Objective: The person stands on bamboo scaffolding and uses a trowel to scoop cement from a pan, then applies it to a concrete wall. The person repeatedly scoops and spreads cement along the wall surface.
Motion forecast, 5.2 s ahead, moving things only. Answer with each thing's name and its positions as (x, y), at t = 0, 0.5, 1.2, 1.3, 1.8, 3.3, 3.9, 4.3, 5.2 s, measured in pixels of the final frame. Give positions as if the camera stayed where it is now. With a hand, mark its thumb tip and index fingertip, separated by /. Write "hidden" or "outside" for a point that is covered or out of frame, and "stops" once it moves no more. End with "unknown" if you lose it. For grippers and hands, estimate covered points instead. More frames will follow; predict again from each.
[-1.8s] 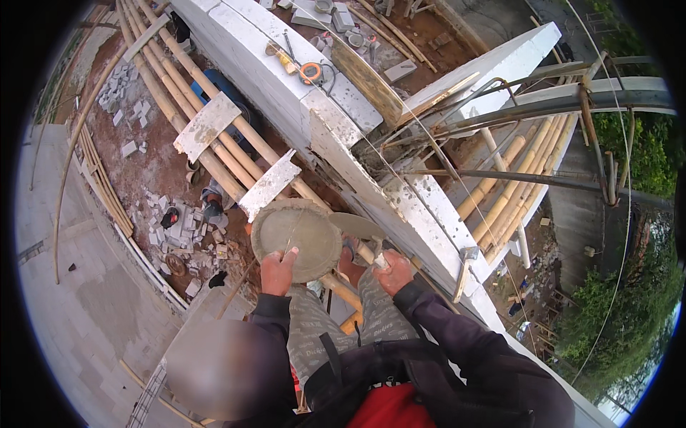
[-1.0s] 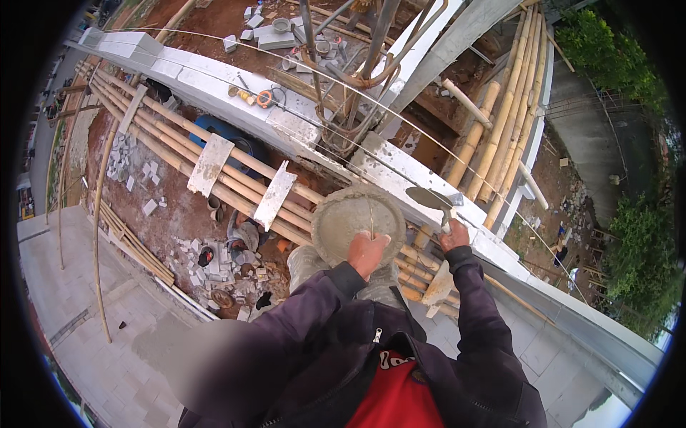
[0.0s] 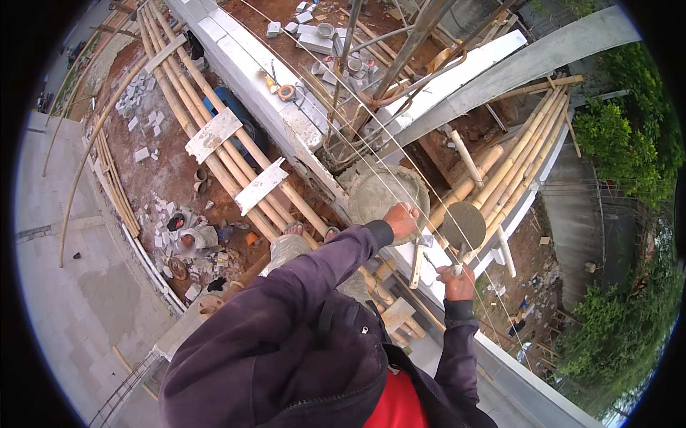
round-bladed trowel: (463, 231) (425, 244) (565, 254) (510, 194) (411, 206) (397, 178) (398, 214) (404, 207) (406, 189)
left hand: (413, 222)/(414, 215) (361, 239)/(363, 239) (381, 234)/(378, 242) (385, 235)/(381, 242) (385, 238)/(376, 244) (391, 235)/(376, 241) (387, 237)/(372, 242) (384, 241)/(370, 247) (384, 237)/(362, 235)
right hand: (446, 273)/(443, 271) (419, 284)/(427, 276) (531, 309)/(535, 304) (510, 246)/(519, 238) (422, 220)/(427, 218) (422, 178)/(431, 182) (400, 221)/(406, 218) (421, 225)/(427, 229) (431, 201)/(439, 201)

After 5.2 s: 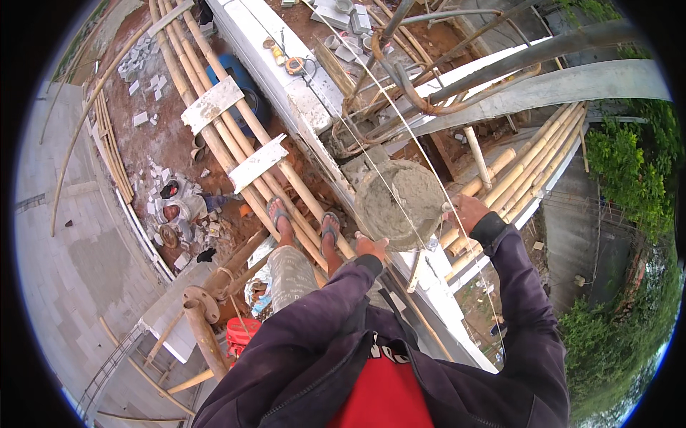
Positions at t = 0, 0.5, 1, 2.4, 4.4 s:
round-bladed trowel: (421, 196) (411, 220) (411, 219) (421, 198) (434, 194)
left hand: (386, 239)/(363, 233) (386, 240)/(360, 225) (387, 243)/(361, 225) (369, 227)/(359, 210) (376, 230)/(364, 211)
right hand: (447, 213)/(455, 213) (418, 237)/(424, 235) (416, 244)/(420, 243) (431, 220)/(434, 217) (454, 202)/(460, 199)

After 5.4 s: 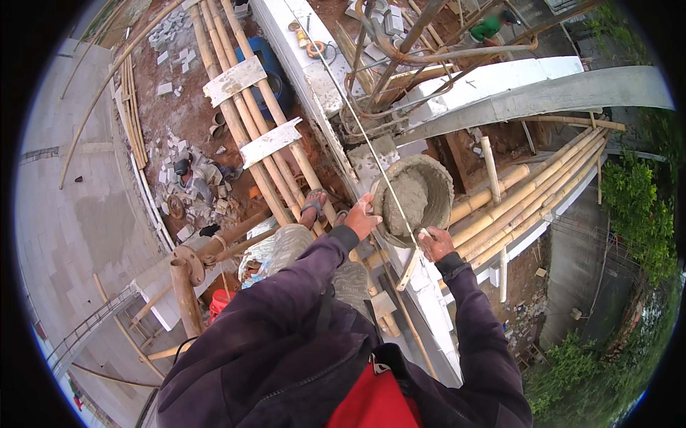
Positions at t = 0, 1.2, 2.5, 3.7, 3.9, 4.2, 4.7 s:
round cement bucket: (412, 199) (403, 199) (412, 211) (415, 212) (416, 208) (419, 205) (420, 222)
round-bladed trowel: (412, 212) (423, 196) (403, 217) (408, 152) (434, 194) (421, 197) (424, 219)
left hand: (379, 219)/(373, 196) (372, 221)/(362, 200) (377, 228)/(374, 199) (388, 236)/(381, 213) (386, 233)/(380, 211) (383, 224)/(383, 204) (388, 234)/(389, 210)
right hand: (421, 235)/(425, 244) (442, 210)/(448, 209) (402, 239)/(405, 241) (429, 173)/(430, 173) (455, 216)/(462, 215) (420, 219)/(422, 218) (425, 242)/(431, 238)

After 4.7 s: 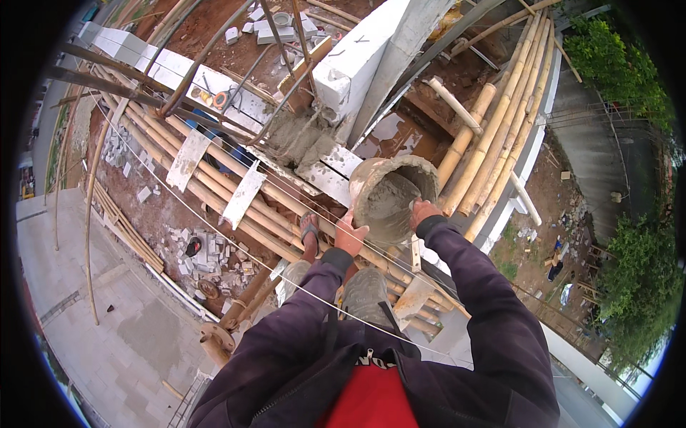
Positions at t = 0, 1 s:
round-bladed trowel: (402, 193) (349, 157)
left hand: (366, 227)/(358, 203) (371, 239)/(358, 222)
right hand: (414, 214)/(419, 206) (367, 181)/(367, 187)

